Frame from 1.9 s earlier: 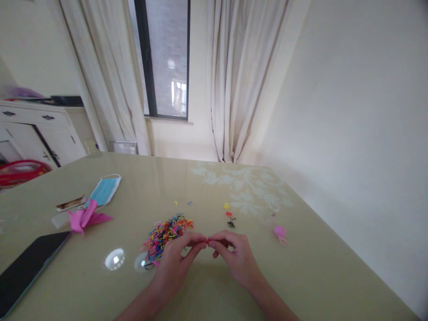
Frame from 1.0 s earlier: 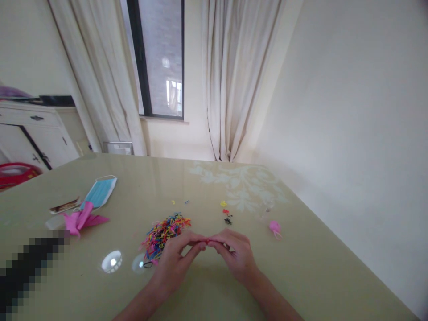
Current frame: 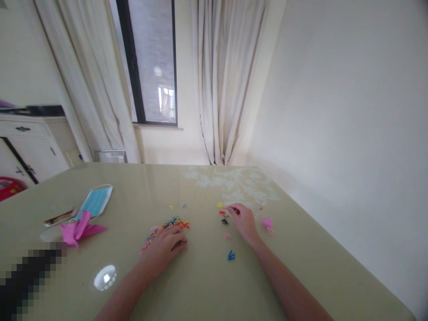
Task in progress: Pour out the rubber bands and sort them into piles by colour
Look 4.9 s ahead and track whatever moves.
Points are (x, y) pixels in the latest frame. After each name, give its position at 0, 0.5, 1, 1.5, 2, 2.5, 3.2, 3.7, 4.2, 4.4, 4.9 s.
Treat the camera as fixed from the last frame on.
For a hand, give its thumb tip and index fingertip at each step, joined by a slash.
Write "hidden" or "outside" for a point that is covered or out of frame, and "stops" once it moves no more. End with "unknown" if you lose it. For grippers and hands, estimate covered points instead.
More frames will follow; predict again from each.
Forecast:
black rubber band: hidden hidden (200, 241) (212, 240) (234, 226) (227, 220) hidden hidden hidden hidden hidden
left hand: (184, 243)/(186, 249) (188, 227)/(188, 230) (200, 242)/(199, 237) (190, 236)/(193, 235) (181, 237)/(186, 237) stops
right hand: (228, 207)/(226, 211) (226, 210)/(222, 214) (201, 242)/(198, 241) (217, 240)/(216, 237) (237, 226)/(239, 222) (229, 221)/(227, 220) (233, 223)/(224, 215) (233, 222)/(224, 219) (231, 223)/(222, 219) stops

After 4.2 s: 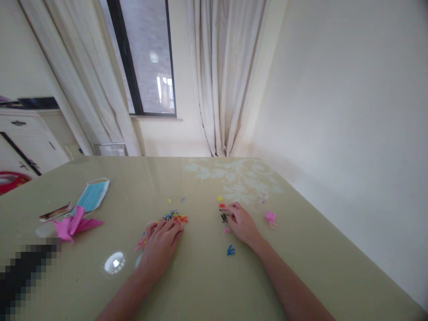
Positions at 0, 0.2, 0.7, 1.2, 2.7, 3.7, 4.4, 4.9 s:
right hand: (231, 216)/(221, 212) (231, 216)/(222, 214) (230, 215)/(220, 213) (229, 216)/(221, 216) (232, 201)/(233, 196) (268, 191)/(274, 186) (269, 206)/(273, 201) (272, 216)/(273, 209)

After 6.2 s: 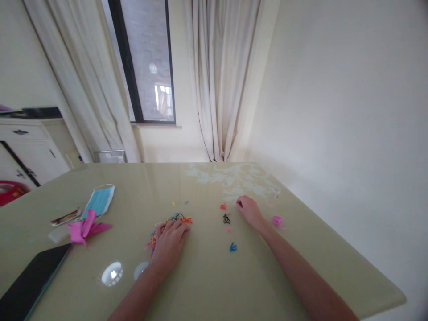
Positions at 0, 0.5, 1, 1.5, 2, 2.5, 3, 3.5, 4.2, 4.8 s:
bunch of blue rubber bands: (233, 247) (233, 247) (233, 247) (233, 247) (233, 247) (233, 247) (231, 247) (234, 259) stops
left hand: (185, 230)/(190, 232) (185, 231)/(190, 231) (185, 229)/(191, 229) (188, 229)/(193, 229) (188, 229)/(192, 229) (189, 230)/(193, 229) (182, 224)/(186, 220) (188, 223)/(192, 222) (182, 212)/(183, 211) (202, 231)/(199, 233)
right hand: (240, 204)/(237, 207) (226, 206)/(225, 203) (220, 203)/(217, 204) (227, 219)/(223, 211) (223, 217)/(220, 217) (228, 232)/(226, 232) (233, 246)/(227, 243) (240, 264)/(235, 262) (207, 223)/(206, 226) (205, 240)/(202, 239)

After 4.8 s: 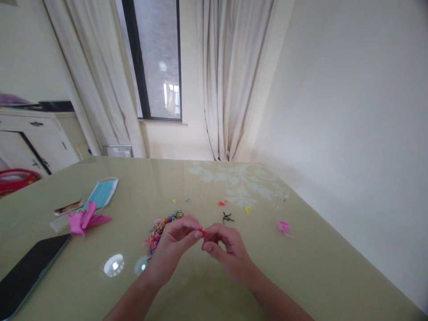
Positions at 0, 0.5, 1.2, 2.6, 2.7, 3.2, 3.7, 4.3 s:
red rubber band: (203, 233) (217, 203) (222, 202) hidden hidden hidden hidden hidden
left hand: (201, 232)/(198, 234) (191, 224)/(193, 217) (188, 220)/(190, 223) (199, 188)/(201, 196) (198, 195)/(202, 200) (188, 213)/(192, 215) (187, 211)/(190, 213) (206, 209)/(209, 195)
right hand: (204, 242)/(201, 241) (220, 206)/(215, 204) (225, 200)/(225, 206) (229, 201)/(225, 209) (228, 195)/(225, 204) (224, 201)/(225, 206) (214, 198)/(215, 207) (214, 203)/(212, 208)

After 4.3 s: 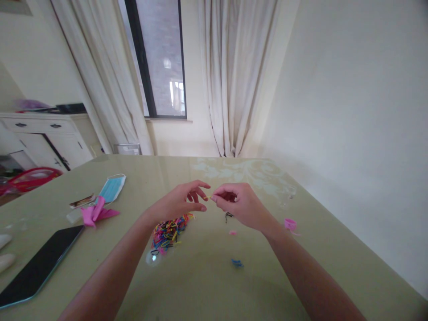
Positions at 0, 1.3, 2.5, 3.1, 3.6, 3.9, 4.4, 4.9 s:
yellow rubber band: (209, 197) (250, 202) hidden hidden hidden hidden hidden hidden
pale pink rubber band: hidden hidden (215, 201) (223, 215) (231, 228) (232, 229) hidden hidden
yellow rubber band: hidden hidden hidden (194, 219) (195, 219) (195, 217) (199, 213) (212, 210)
left hand: (207, 205)/(210, 191) (193, 213)/(192, 215) (206, 204)/(206, 203) (190, 219)/(190, 217) (191, 219)/(192, 218) (192, 215)/(194, 217) (202, 213)/(202, 215) (213, 209)/(213, 201)
right hand: (213, 199)/(212, 204) (249, 199)/(249, 199) (222, 200)/(218, 201) (229, 212)/(227, 216) (232, 225)/(231, 228) (235, 225)/(236, 229) (225, 217)/(227, 223) (214, 211)/(213, 213)

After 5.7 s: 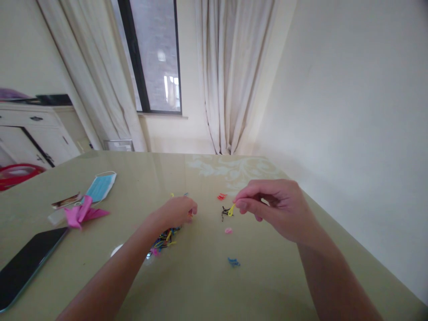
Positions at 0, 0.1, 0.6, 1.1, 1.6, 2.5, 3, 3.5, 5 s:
yellow rubber band: (231, 210) (234, 207) (239, 200) (247, 203) hidden hidden hidden hidden hidden
yellow rubber band: hidden hidden hidden hidden (209, 200) (211, 194) (224, 209) (229, 188) hidden
red rubber band: hidden hidden hidden (186, 216) (186, 216) (186, 216) (186, 216) hidden (212, 199)
left hand: (189, 218)/(193, 216) (185, 219)/(191, 218) (185, 214)/(188, 218) (195, 207)/(194, 210) (211, 198)/(209, 199) (210, 192)/(210, 194) (192, 206)/(195, 206) (183, 219)/(187, 220) (211, 203)/(209, 198)
right hand: (236, 201)/(235, 205) (238, 200)/(238, 204) (242, 195)/(241, 199) (249, 200)/(247, 199) (208, 207)/(209, 210) (213, 196)/(210, 202) (231, 206)/(218, 214) (234, 188)/(227, 197) (214, 202)/(214, 204)

